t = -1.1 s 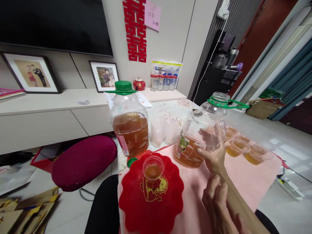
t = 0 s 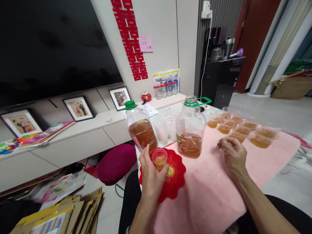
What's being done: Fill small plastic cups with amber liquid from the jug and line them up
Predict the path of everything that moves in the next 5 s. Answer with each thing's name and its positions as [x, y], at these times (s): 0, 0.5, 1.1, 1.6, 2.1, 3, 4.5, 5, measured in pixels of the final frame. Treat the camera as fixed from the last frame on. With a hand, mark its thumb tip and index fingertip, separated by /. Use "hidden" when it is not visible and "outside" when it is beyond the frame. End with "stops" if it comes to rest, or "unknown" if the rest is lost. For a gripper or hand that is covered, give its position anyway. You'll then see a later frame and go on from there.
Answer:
small plastic cup of amber liquid: [160, 159] [160, 158] [194, 175] [208, 176] [246, 156] [256, 146] stops
left hand: [165, 163]/[148, 145] [166, 160]/[150, 146] [204, 177]/[179, 152] [219, 178]/[194, 152] [217, 179]/[198, 160] [215, 182]/[201, 164] [217, 198]/[208, 167] [164, 131]/[169, 127]
right hand: [223, 140]/[222, 140] [207, 149]/[208, 155] [203, 163]/[204, 171] [212, 163]/[214, 172] [257, 147]/[252, 150] [269, 139]/[263, 140] unknown

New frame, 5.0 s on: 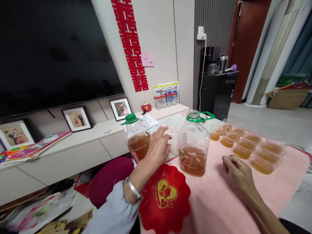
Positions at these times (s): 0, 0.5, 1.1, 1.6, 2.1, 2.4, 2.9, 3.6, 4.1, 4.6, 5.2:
empty clear plastic cup: hidden hidden hidden hidden [170, 128] [162, 165] [162, 184] [161, 180] [164, 179] stops
left hand: [166, 146]/[171, 141] [172, 143]/[175, 142] [173, 145]/[173, 143] [175, 137]/[174, 137] [166, 127]/[166, 130] [158, 171]/[158, 174] [159, 188]/[162, 174] [163, 187]/[165, 186] [162, 190]/[164, 178] [204, 181]/[180, 157] [199, 172]/[179, 157]
right hand: [223, 156]/[227, 168] [217, 155]/[221, 165] [215, 155]/[219, 165] [214, 155]/[217, 165] [216, 155]/[219, 164] [215, 155]/[218, 162] [215, 155]/[218, 162] [215, 156]/[217, 162] [215, 155]/[216, 160] [205, 162]/[211, 140] [194, 160]/[207, 134]

